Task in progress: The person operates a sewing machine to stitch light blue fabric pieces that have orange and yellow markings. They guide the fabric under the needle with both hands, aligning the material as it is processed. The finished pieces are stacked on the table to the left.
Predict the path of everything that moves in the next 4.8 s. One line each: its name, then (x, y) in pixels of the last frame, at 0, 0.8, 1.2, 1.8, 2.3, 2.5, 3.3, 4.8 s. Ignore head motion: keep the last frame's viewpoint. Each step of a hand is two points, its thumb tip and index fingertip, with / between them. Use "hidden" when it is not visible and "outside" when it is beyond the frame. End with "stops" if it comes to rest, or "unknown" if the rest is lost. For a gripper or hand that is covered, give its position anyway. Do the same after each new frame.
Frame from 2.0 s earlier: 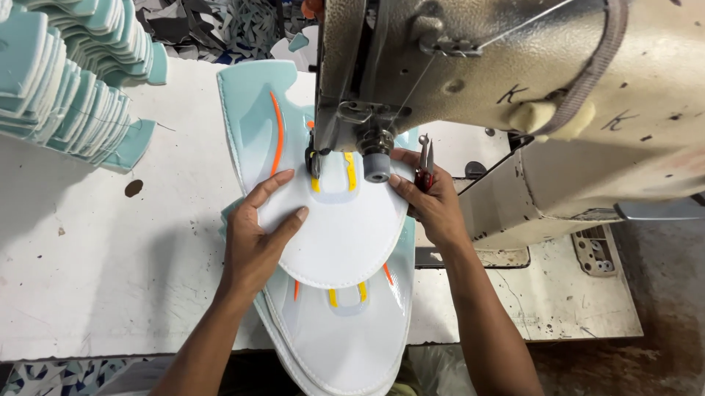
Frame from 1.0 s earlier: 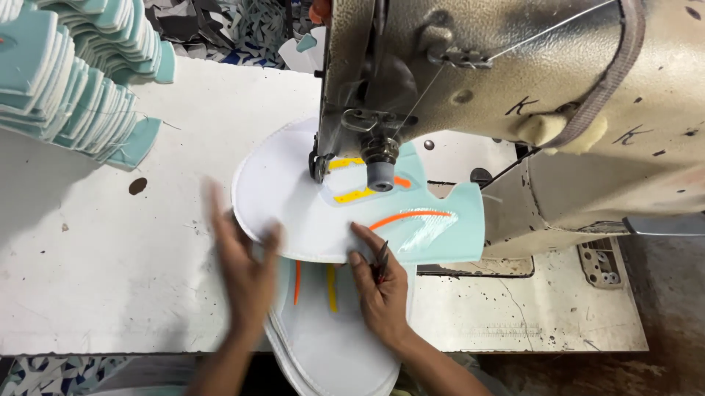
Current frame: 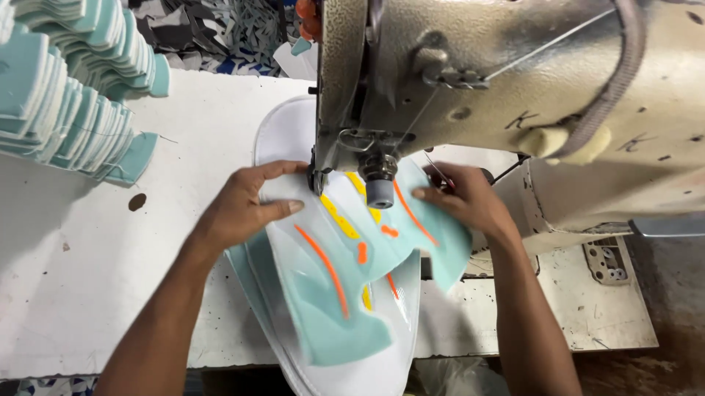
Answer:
red-handled thread snips: (443, 179) (445, 239) (443, 208) (444, 273) (445, 322) (450, 332) (435, 330) (437, 231)
light blue and white shoe upper: (352, 207) (331, 213) (332, 182) (330, 173) stops
light blue and white shoe upper: (377, 299) (377, 299) (377, 299) (377, 299) (377, 299) outside outside (337, 230)
left hand: (299, 207)/(309, 169) (276, 224)/(259, 183) (278, 198)/(259, 161) (211, 248)/(212, 237) (290, 341)/(235, 307) (292, 348)/(241, 302) (264, 339)/(261, 316) (285, 216)/(274, 191)
right hand: (416, 196)/(426, 183) (411, 240)/(411, 221) (410, 209)/(410, 195) (433, 242)/(436, 229) (411, 316)/(432, 298) (411, 333)/(431, 302) (404, 331)/(410, 319) (394, 233)/(397, 206)

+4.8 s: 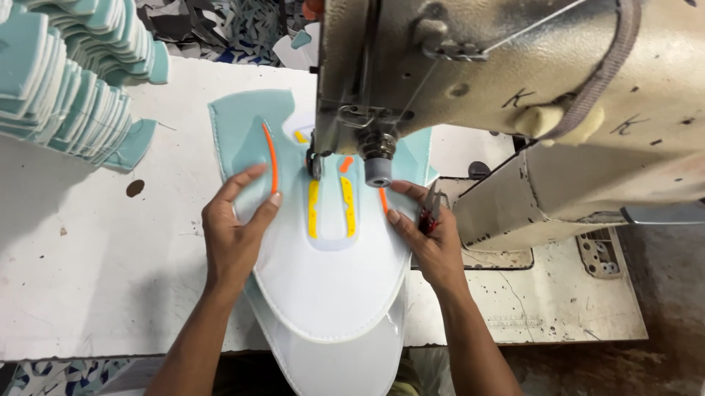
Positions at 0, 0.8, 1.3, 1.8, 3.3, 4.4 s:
red-handled thread snips: (431, 211) hidden hidden hidden (433, 173) hidden
light blue and white shoe upper: (305, 132) (296, 49) (291, 46) (298, 26) hidden hidden
light blue and white shoe upper: (332, 209) (335, 194) (335, 194) (335, 194) (342, 175) (363, 185)
left hand: (280, 198)/(269, 173) (229, 88)/(254, 90) (268, 75)/(279, 57) (271, 72)/(257, 41) (314, 204)/(299, 163) (333, 237)/(307, 193)
right hand: (388, 213)/(392, 188) (384, 137)/(390, 135) (376, 136)/(368, 137) (391, 143)/(387, 137) (398, 181)/(399, 160) (345, 282)/(343, 246)

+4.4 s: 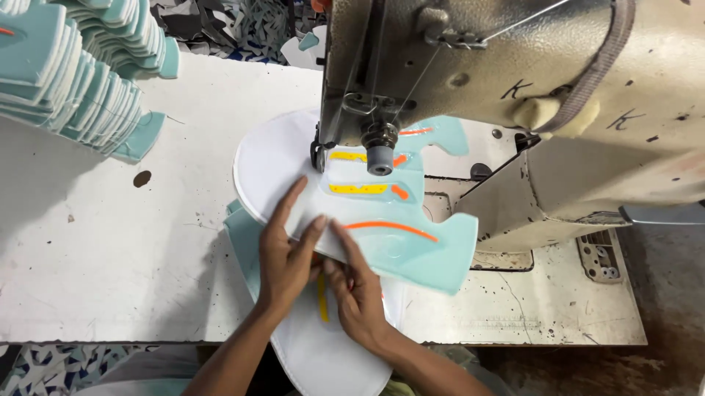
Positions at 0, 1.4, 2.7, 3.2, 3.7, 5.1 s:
red-handled thread snips: hidden (443, 234) (423, 286) (429, 311) (445, 261) (427, 200)
light blue and white shoe upper: (355, 174) (331, 197) (324, 134) stops
light blue and white shoe upper: (331, 303) (331, 303) (331, 303) (361, 343) (343, 259) (336, 196)
left hand: (323, 224)/(300, 181) (274, 229)/(259, 178) (273, 302)/(236, 267) (287, 373)/(255, 325) (287, 231)/(275, 202) (253, 156)/(224, 124)
right hand: (334, 270)/(334, 234) (411, 237)/(411, 220) (402, 287)/(415, 262) (399, 306)/(415, 277) (405, 259)/(417, 236) (390, 197)/(391, 205)

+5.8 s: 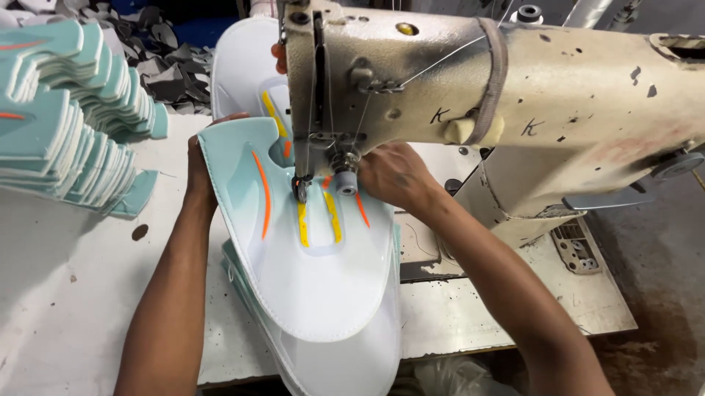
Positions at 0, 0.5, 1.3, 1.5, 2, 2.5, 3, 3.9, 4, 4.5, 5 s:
red-handled thread snips: hidden hidden (406, 216) (405, 207) (401, 192) (405, 204) (376, 269) (402, 163) (401, 170) (420, 240) (415, 228)
light blue and white shoe upper: (318, 220) (318, 220) (320, 231) (322, 223) (321, 205) (325, 194) (341, 200) (343, 214) (338, 216) (319, 229) (316, 215)
left hand: (216, 126)/(243, 116) (236, 134)/(227, 107) (299, 274)/(285, 239) (301, 263)/(286, 228) (300, 240)/(284, 204) (297, 219)/(292, 184) (272, 203)/(211, 165) (302, 229)/(292, 193) (293, 224)/(291, 190) (279, 230)/(252, 182) (265, 240)/(249, 206)
right hand: (359, 164)/(368, 164) (350, 170)/(347, 158) (376, 226)/(375, 205) (375, 217)/(375, 196) (375, 202)/(375, 181) (375, 209)/(374, 193) (351, 271)/(350, 244) (389, 162)/(399, 153) (386, 182)/(400, 177) (393, 246)/(392, 237) (387, 230)/(385, 218)

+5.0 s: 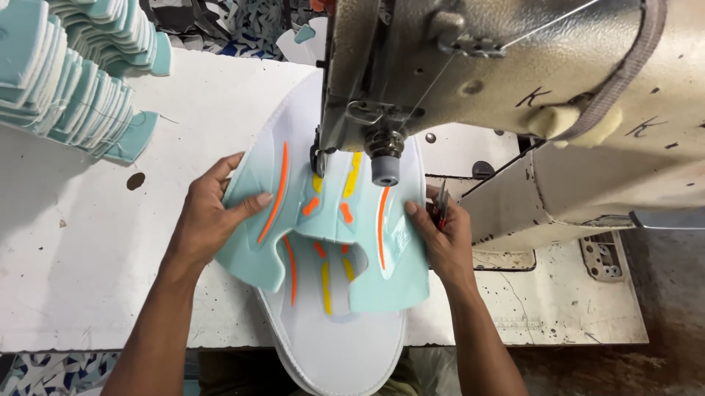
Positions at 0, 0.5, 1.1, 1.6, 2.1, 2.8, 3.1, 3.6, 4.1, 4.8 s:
red-handled thread snips: (439, 207) (443, 160) (424, 292) (473, 351) (431, 275) (440, 234) (438, 231) (441, 218) (455, 202) (476, 177)
light blue and white shoe upper: (335, 176) (338, 138) (323, 131) (323, 131) (323, 131) (323, 131) (323, 131) (323, 131) (317, 50) (294, 59)
light blue and white shoe upper: (338, 286) (338, 286) (343, 292) outside (329, 263) (341, 221) (340, 210) (347, 198) stops
left hand: (271, 198)/(257, 158) (273, 164)/(255, 128) (299, 307)/(253, 273) outside/(269, 379) (287, 232)/(280, 206) (293, 203)/(282, 175) (293, 192)/(283, 165) (221, 174)/(200, 158) (243, 103)/(260, 97) (222, 143)/(189, 120)
right hand: (408, 204)/(406, 191) (413, 162)/(410, 155) (391, 298)/(420, 267) (429, 361)/(433, 320) (393, 271)/(396, 260) (400, 230)/(400, 226) (397, 225)/(394, 226) (438, 227)/(434, 210) (398, 140)/(398, 126) (441, 169)/(450, 148)

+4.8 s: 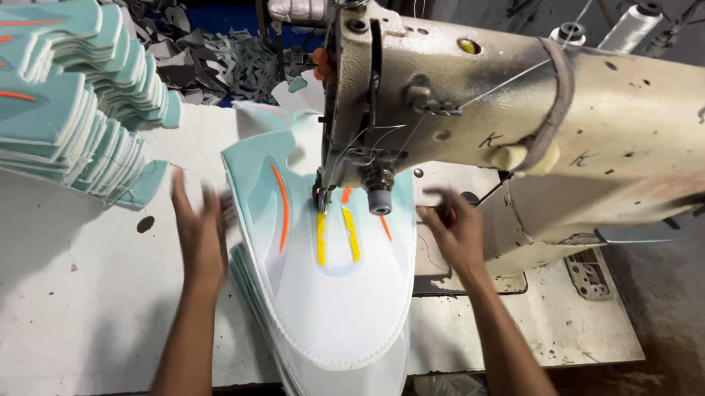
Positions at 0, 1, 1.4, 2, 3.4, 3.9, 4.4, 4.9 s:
red-handled thread snips: (446, 212) (421, 204) (417, 195) (406, 270) (429, 218) (424, 263) (426, 226) (428, 302)
light blue and white shoe upper: (336, 236) (337, 211) (335, 202) (341, 212) (343, 238) (327, 233) (328, 204) (331, 184)
left hand: (216, 192)/(184, 171) (313, 247)/(299, 212) (312, 229)/(297, 194) (303, 208)/(286, 162) (296, 225)/(305, 200) (272, 254)/(252, 213) (273, 223)/(251, 192) (253, 320)/(233, 291)
right hand: (415, 207)/(422, 187) (389, 213)/(387, 195) (386, 203)/(386, 189) (375, 266)/(373, 246) (403, 228)/(407, 217) (395, 264)/(394, 252) (396, 229)/(395, 220) (412, 294)/(418, 277)

